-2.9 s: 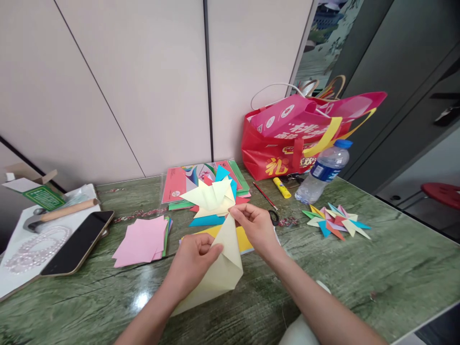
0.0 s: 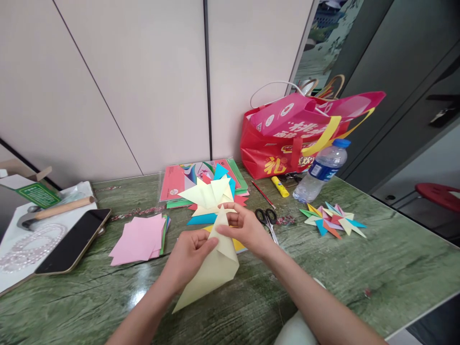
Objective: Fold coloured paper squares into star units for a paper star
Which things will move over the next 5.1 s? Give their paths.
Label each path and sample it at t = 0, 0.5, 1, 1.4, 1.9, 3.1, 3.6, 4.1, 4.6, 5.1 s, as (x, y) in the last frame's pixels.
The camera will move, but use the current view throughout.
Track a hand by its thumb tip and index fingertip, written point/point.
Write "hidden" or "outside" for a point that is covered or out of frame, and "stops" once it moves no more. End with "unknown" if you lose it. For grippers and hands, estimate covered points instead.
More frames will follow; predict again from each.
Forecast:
pale yellow folded paper: (213, 263) (208, 257) (206, 253) (206, 251) (213, 250) (219, 257) (220, 264) (224, 263) (224, 267) (226, 267)
left hand: (224, 237)/(220, 252) (215, 229)/(209, 242) (207, 223)/(203, 233) (205, 222)/(203, 233) (216, 229)/(211, 243) (224, 235)/(216, 252) (229, 238)/(219, 253) (230, 239)/(224, 254) (231, 240)/(224, 256) (231, 243)/(220, 259)
right hand: (217, 230)/(219, 211) (215, 238)/(218, 233) (217, 232)/(223, 229) (219, 232)/(224, 229) (216, 232)/(223, 231) (219, 220)/(231, 230) (222, 216)/(236, 230) (229, 210)/(237, 226) stops

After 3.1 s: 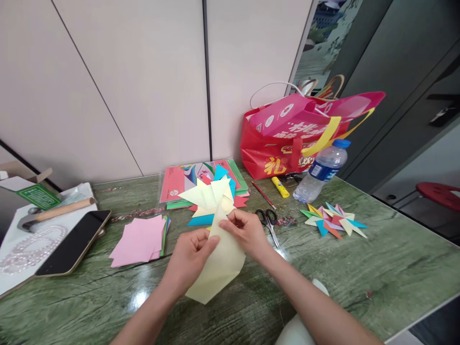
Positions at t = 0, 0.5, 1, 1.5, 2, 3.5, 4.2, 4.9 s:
pale yellow folded paper: (219, 259) (221, 266) (225, 265) (225, 269) (227, 270) (225, 267) (206, 249) (220, 260)
left hand: (224, 236)/(216, 254) (229, 240)/(220, 255) (230, 241)/(225, 256) (231, 242)/(224, 258) (232, 244)/(220, 261) (231, 244)/(222, 261) (205, 226)/(200, 239) (212, 235)/(213, 228)
right hand: (219, 222)/(231, 231) (222, 217)/(237, 231) (229, 211)/(238, 228) (229, 211)/(239, 228) (232, 210)/(237, 227) (234, 206)/(228, 219) (216, 228)/(219, 234) (217, 230)/(219, 235)

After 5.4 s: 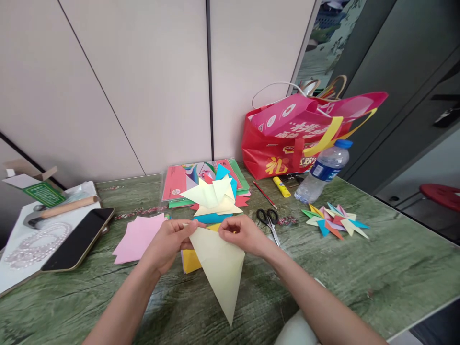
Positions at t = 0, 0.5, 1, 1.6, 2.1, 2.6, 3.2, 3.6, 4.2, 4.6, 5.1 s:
pale yellow folded paper: (221, 263) (231, 199) (229, 193) (223, 190) stops
bright yellow paper: (193, 260) (193, 260) (193, 260) (222, 239) (219, 225) (212, 219) (217, 235) (226, 251) stops
left hand: (202, 222)/(207, 229) (180, 226)/(179, 223) (205, 277)/(209, 248) (202, 258)/(208, 253) (202, 225)/(201, 215) (207, 224)/(200, 206) (212, 227)/(204, 213) (212, 231)/(205, 216) (210, 226)/(201, 215) (208, 225)/(202, 218) (208, 227)/(202, 219)
right hand: (221, 234)/(223, 240) (244, 198)/(246, 199) (237, 202)/(244, 202) (229, 207)/(232, 196) (215, 229)/(209, 228) (221, 223)/(213, 223) (210, 240)/(214, 212) (210, 238)/(212, 230) (213, 237)/(213, 227) (215, 235)/(217, 229) (216, 236)/(218, 230)

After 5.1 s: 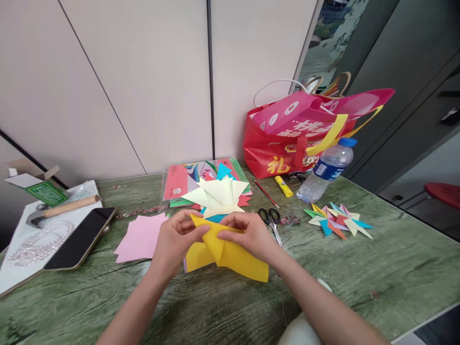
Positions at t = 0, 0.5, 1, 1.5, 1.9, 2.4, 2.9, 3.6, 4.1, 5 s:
bright yellow paper: (230, 252) (232, 253) (235, 253) (235, 252) (236, 252) (236, 252) (236, 252) (234, 251) (230, 245) (230, 241)
left hand: (209, 226)/(203, 218) (202, 221)/(203, 218) (202, 222)/(202, 219) (199, 220)/(204, 216) (199, 221)/(202, 220) (199, 221)/(202, 221) (198, 220)/(200, 220) (200, 219)/(201, 217) (225, 235)/(224, 228) (225, 231)/(226, 233)
right hand: (217, 235)/(219, 229) (221, 230)/(221, 232) (222, 232)/(221, 232) (223, 231)/(222, 230) (223, 231)/(221, 230) (224, 232)/(222, 230) (223, 232)/(221, 229) (223, 234)/(224, 230) (223, 227)/(225, 224) (226, 221)/(229, 218)

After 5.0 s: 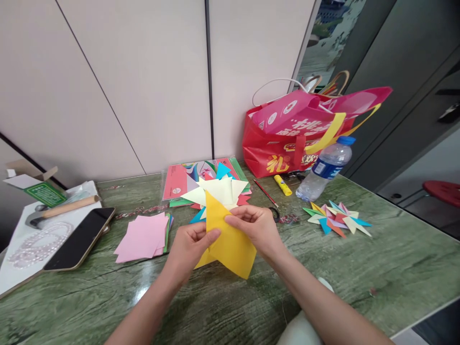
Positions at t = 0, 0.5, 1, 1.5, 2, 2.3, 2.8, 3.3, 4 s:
bright yellow paper: (229, 240) (225, 245) (223, 249) (223, 252) (222, 253) (222, 255) (229, 240) (228, 230) (204, 282)
left hand: (224, 230)/(225, 232) (218, 227)/(218, 226) (208, 223)/(205, 231) (202, 219)/(201, 219) (197, 215)/(199, 219) (194, 212)/(197, 221) (222, 230)/(221, 246) (219, 227)/(218, 244) (207, 245)/(201, 266)
right hand: (225, 219)/(228, 216) (221, 226)/(224, 223) (219, 229)/(221, 226) (217, 233)/(220, 229) (216, 234)/(219, 230) (216, 235)/(218, 230) (227, 218)/(229, 214) (231, 212)/(232, 209) (219, 234)/(214, 239)

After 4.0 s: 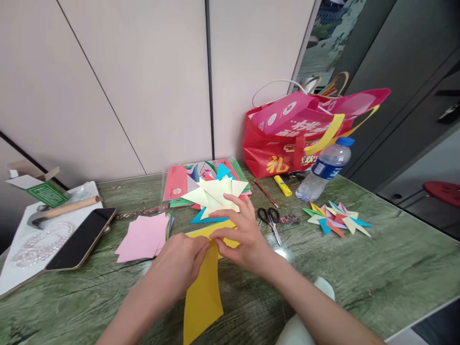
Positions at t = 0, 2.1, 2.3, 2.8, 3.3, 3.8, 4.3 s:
bright yellow paper: (205, 283) (206, 267) (208, 268) (211, 264) stops
left hand: (207, 245)/(202, 267) (221, 253)/(202, 261) (223, 245)/(202, 254) (224, 238)/(214, 255) (223, 239)/(215, 255) (223, 238)/(215, 256) (224, 239)/(222, 249)
right hand: (219, 235)/(214, 239) (222, 232)/(226, 209) (220, 232)/(225, 209) (220, 235)/(222, 211) stops

